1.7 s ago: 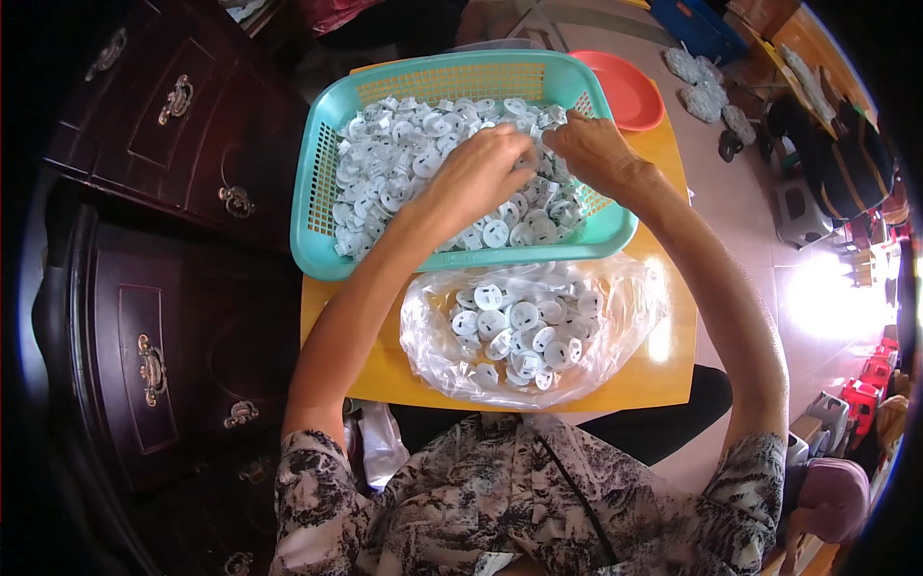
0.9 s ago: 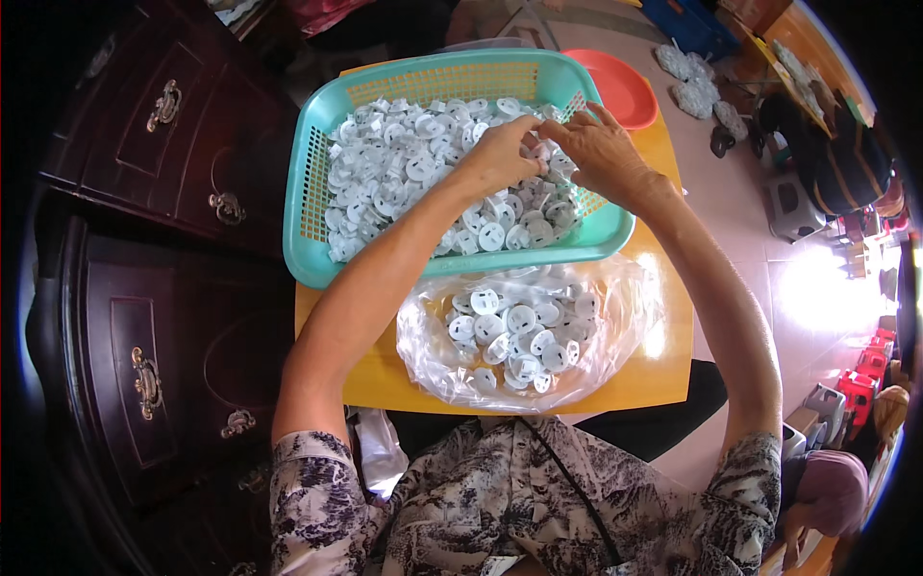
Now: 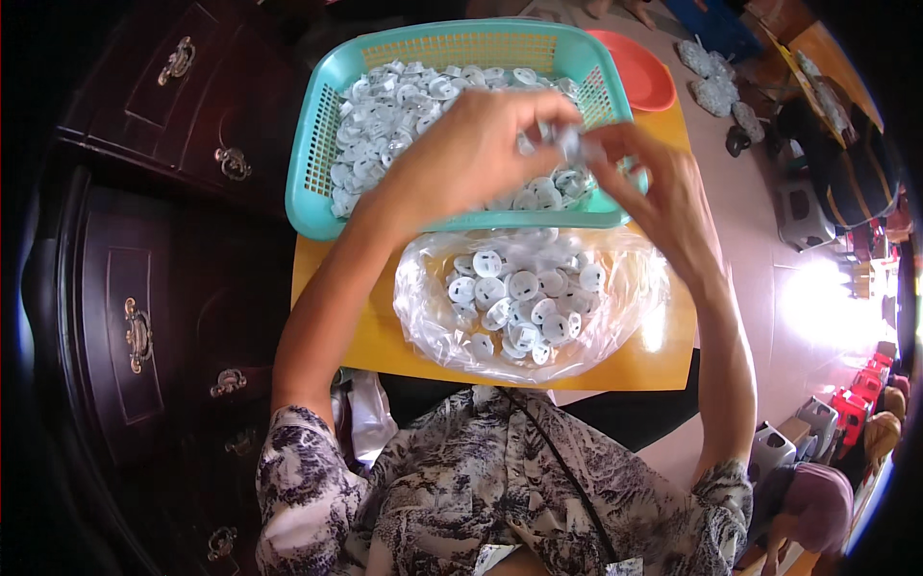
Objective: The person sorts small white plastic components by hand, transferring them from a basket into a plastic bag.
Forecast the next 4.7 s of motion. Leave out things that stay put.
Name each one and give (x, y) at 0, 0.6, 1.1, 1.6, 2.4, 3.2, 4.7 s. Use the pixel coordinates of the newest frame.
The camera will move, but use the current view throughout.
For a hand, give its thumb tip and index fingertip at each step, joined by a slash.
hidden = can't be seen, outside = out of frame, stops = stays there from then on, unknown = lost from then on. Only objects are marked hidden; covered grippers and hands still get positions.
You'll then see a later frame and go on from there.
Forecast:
small white plastic component: hidden hidden hidden hidden (505, 152) (516, 201) hidden
left hand: (561, 165)/(574, 132) (515, 322)/(533, 283) (435, 184)/(441, 160) (458, 183)/(471, 157) (477, 164)/(482, 144) (482, 304)/(485, 285) (454, 160)/(465, 133)
right hand: (592, 166)/(592, 145) (554, 280)/(555, 261) (489, 166)/(476, 150) (505, 172)/(502, 159) (516, 159)/(511, 143) (511, 209)/(511, 197) (496, 296)/(493, 280)

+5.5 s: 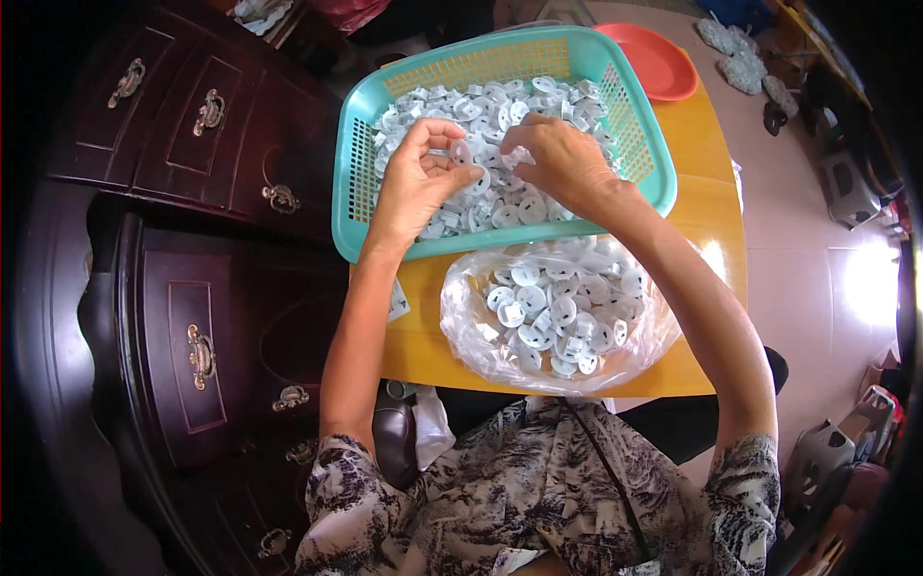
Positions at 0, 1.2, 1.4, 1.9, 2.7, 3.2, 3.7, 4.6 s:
small white plastic component: (460, 151) (521, 277) hidden hidden hidden hidden hidden hidden
small white plastic component: (515, 156) (527, 136) (527, 278) (528, 334) hidden hidden hidden hidden
small white plastic component: hidden hidden hidden hidden (509, 145) (472, 141) (568, 304) hidden
left hand: (484, 173)/(464, 135) (508, 299)/(513, 274) (463, 233)/(465, 209) (499, 161)/(488, 137) (497, 158)/(511, 138) (487, 152)/(487, 134) (567, 343)/(580, 318) (544, 171)/(543, 141)
right hand: (520, 169)/(508, 151) (537, 139)/(530, 134) (537, 279)/(526, 266) (542, 331)/(535, 318) (527, 188)/(522, 172) (525, 174)/(521, 170) (526, 177)/(527, 173) (557, 161)/(558, 156)

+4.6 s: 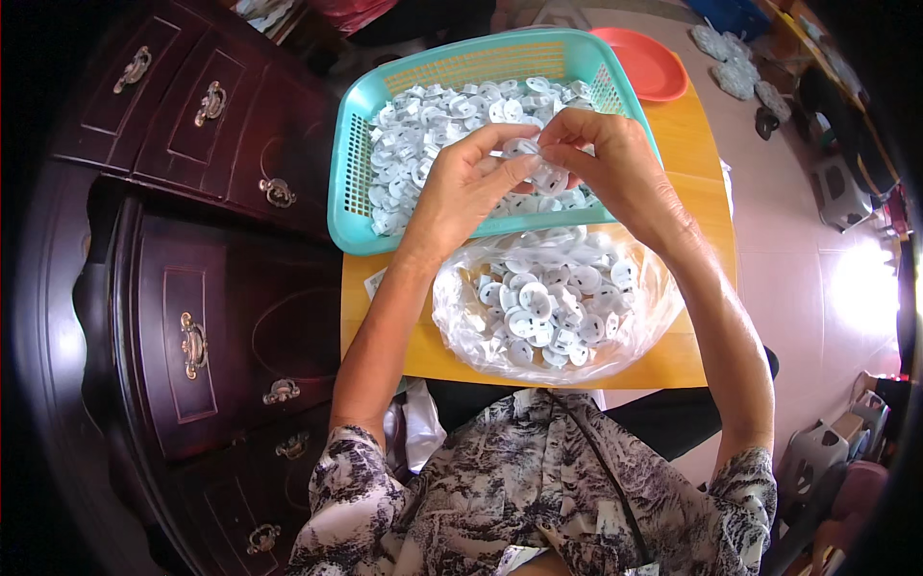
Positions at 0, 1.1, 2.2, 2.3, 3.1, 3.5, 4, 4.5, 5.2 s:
small white plastic component: (548, 176) (575, 264) hidden hidden hidden hidden hidden hidden hidden
small white plastic component: (519, 148) (530, 158) (591, 295) (589, 299) hidden hidden hidden hidden hidden
left hand: (538, 162)/(537, 135) (540, 165)/(546, 153) (586, 303)/(602, 278) (573, 304)/(585, 279) (574, 200)/(574, 183) (566, 191)/(572, 176) (566, 198)/(580, 188) (563, 195)/(583, 189) (567, 207)/(568, 190)
right hand: (550, 153)/(552, 150) (587, 281)/(584, 268) (583, 155)/(584, 155) (582, 154)/(585, 152) (606, 184)/(594, 163) (598, 179)/(595, 178) (594, 188)/(587, 175) (600, 165)/(596, 155) (599, 301)/(584, 269)

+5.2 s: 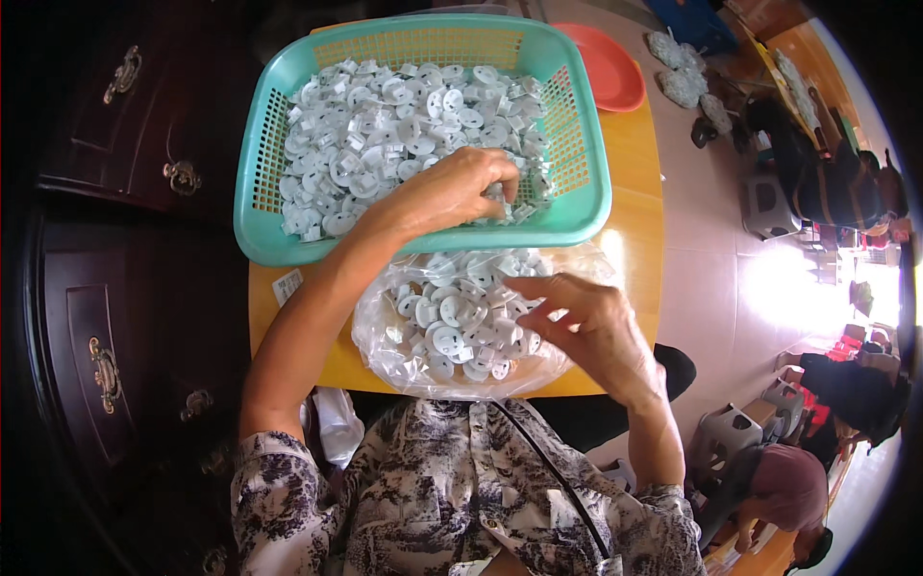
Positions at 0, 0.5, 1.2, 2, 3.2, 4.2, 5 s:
small white plastic component: hidden (496, 157) (450, 304) hidden hidden hidden hidden
left hand: (497, 214)/(500, 196) (493, 183)/(491, 164) (438, 345)/(445, 320) (475, 196)/(486, 183) (481, 161)/(483, 153) (480, 351)/(493, 324) (410, 294)/(379, 247)
right hand: (528, 322)/(515, 290) (537, 211)/(517, 193) (520, 199)/(510, 190) (552, 300)/(536, 277) (500, 336)/(477, 309) (534, 185)/(540, 165) (508, 332)/(514, 298)

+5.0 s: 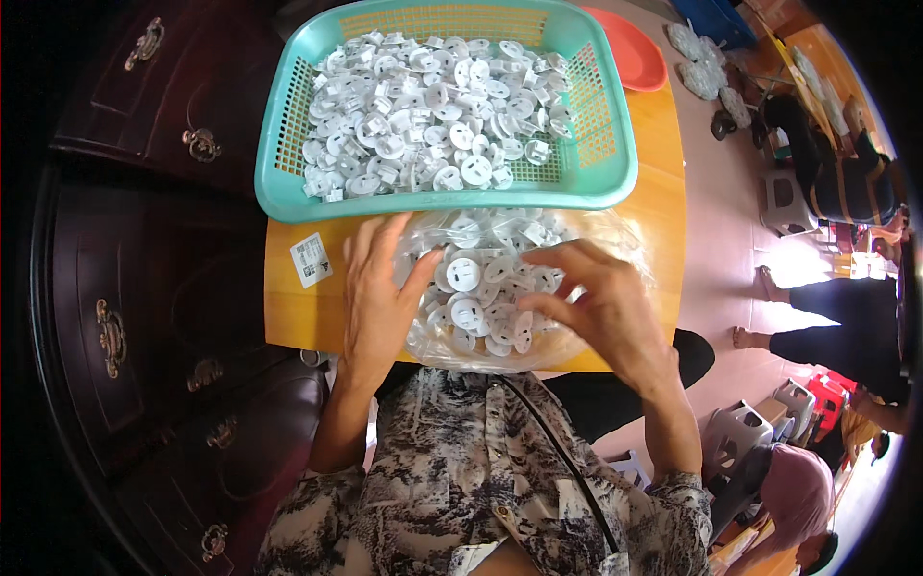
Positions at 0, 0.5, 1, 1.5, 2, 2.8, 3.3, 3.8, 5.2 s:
clear plastic bag of white components: (512, 288) (520, 296) (547, 300) (535, 301) (523, 288) (512, 280) stops
left hand: (434, 258)/(404, 209) (419, 280)/(419, 258) (383, 247)/(396, 231) (398, 228)/(411, 221) (411, 232)/(423, 238) (351, 216)/(374, 211) (492, 161)/(513, 148) (491, 158)/(493, 151) (489, 164)/(510, 146)
right hand: (534, 298)/(541, 263) (619, 238)/(614, 235) (691, 260)/(679, 261) (657, 253)/(650, 264) (632, 231)/(628, 262) (582, 186)/(573, 151) (544, 155)/(524, 144) (524, 167)/(510, 152) (525, 133)/(505, 108)

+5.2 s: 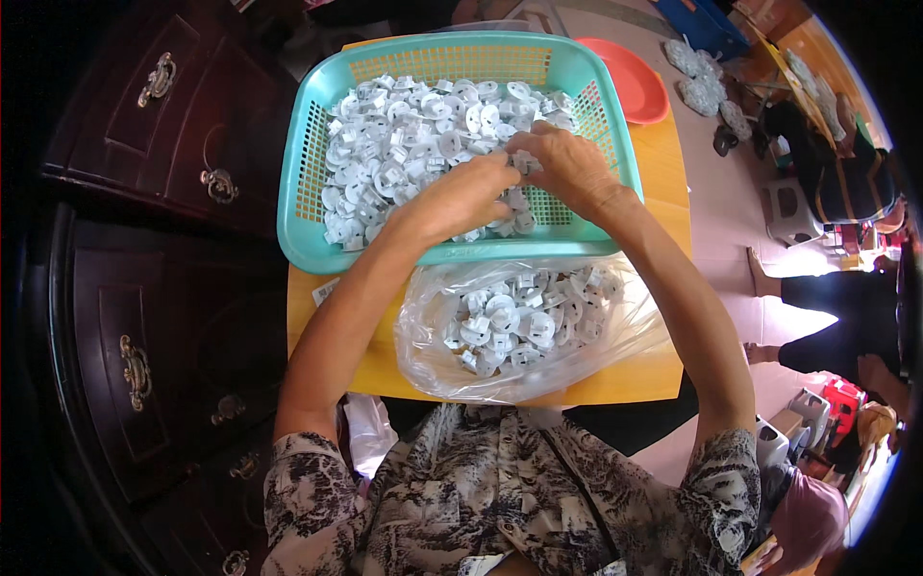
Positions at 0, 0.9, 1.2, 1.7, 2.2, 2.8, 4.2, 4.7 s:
small white plastic component: hidden (520, 185) (549, 332) hidden hidden hidden hidden hidden
small white plastic component: hidden hidden hidden hidden (528, 160) (527, 291) hidden hidden
small white plastic component: hidden hidden hidden hidden hidden hidden (526, 226) (540, 313)
left hand: (499, 208)/(519, 188) (512, 187)/(517, 177) (519, 350)/(536, 342) (514, 301)/(524, 285) (467, 131)/(468, 122) (460, 149)/(461, 132) (500, 231)/(494, 226) (507, 353)/(522, 341)
right hand: (533, 175)/(513, 150) (515, 169)/(516, 156) (519, 168)/(517, 154) (538, 173)/(536, 160) (533, 204)/(522, 172) (539, 319)/(520, 279) (537, 162)/(534, 150) (541, 157)/(540, 144)

